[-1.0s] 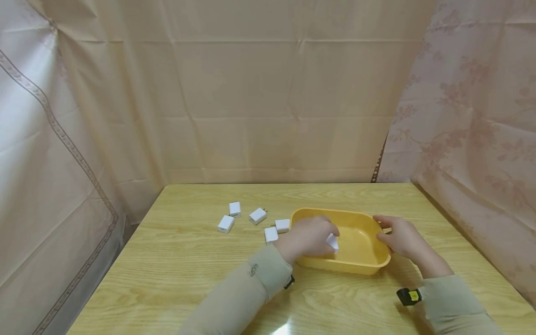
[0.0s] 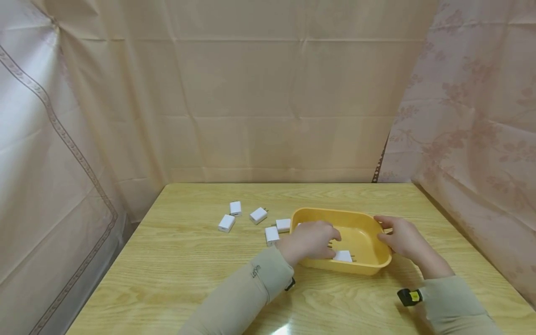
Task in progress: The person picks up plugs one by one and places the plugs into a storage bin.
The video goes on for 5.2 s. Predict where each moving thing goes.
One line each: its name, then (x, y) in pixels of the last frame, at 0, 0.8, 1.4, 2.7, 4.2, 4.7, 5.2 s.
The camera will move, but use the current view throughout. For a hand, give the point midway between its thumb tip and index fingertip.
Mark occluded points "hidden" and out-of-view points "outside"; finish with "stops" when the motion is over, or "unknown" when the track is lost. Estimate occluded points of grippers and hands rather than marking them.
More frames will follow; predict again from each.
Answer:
left hand: (337, 248) (329, 242) (312, 235) (284, 229) (283, 258) (283, 265) (278, 263)

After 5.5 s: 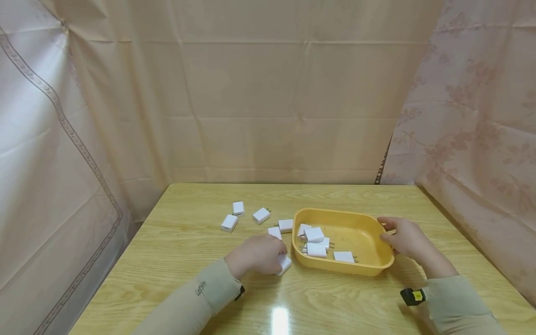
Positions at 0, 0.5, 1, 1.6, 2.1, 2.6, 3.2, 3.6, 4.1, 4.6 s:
white plug adapter: (285, 264) (285, 264) (284, 264) (283, 263) (278, 249) (277, 239) (283, 235) (293, 232) (304, 230) (309, 227)
left hand: (279, 264) (281, 265) (283, 265) (281, 262) (281, 248) (280, 238) (287, 234) (297, 231) (308, 229) (313, 226)

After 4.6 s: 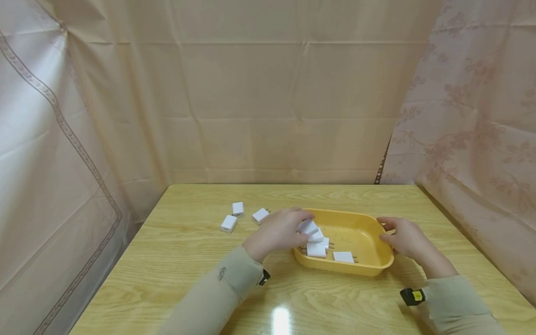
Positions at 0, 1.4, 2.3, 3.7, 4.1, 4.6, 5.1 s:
white plug adapter: (308, 227) (338, 242) (342, 253) stops
left hand: (312, 227) (342, 245) (341, 253) (325, 236) (315, 231) (302, 227) (289, 225)

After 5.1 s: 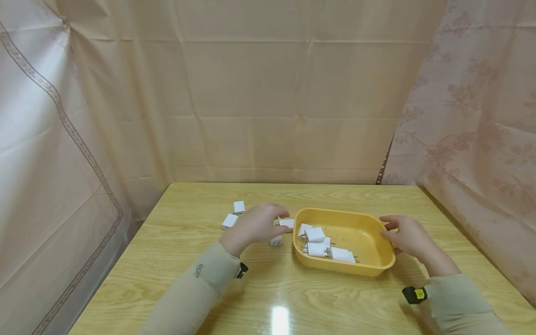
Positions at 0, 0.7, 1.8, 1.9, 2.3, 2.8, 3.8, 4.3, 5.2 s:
left hand: (291, 224) (279, 219) (280, 228) (280, 229) (281, 234) (280, 236) (281, 235) (281, 236) (281, 231)

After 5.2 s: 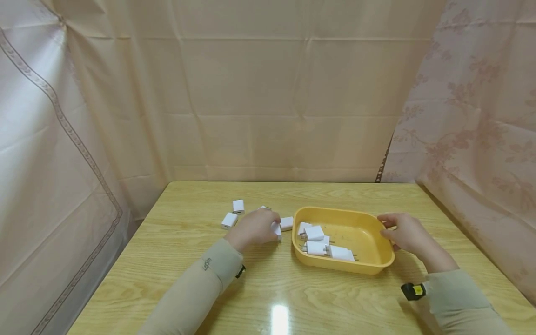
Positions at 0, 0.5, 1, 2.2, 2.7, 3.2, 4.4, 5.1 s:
white plug adapter: (276, 230) (276, 221) (274, 216) (292, 217) (303, 217) (312, 218) (334, 228) (336, 232)
left hand: (280, 230) (280, 222) (279, 217) (298, 218) (307, 218) (316, 218) (337, 229) (337, 232)

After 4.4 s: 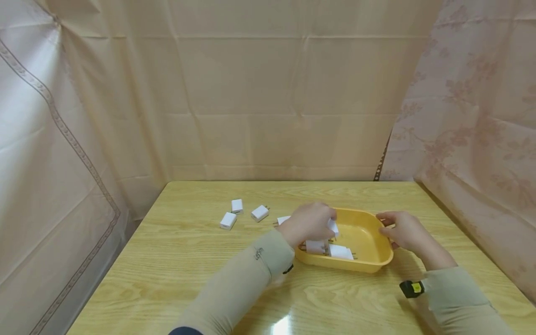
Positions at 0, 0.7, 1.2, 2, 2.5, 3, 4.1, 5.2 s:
white plug adapter: (333, 227) (334, 231) (348, 233) stops
left hand: (335, 228) (336, 231) (336, 231) (327, 225) (314, 217) (292, 211) (256, 206) (238, 212)

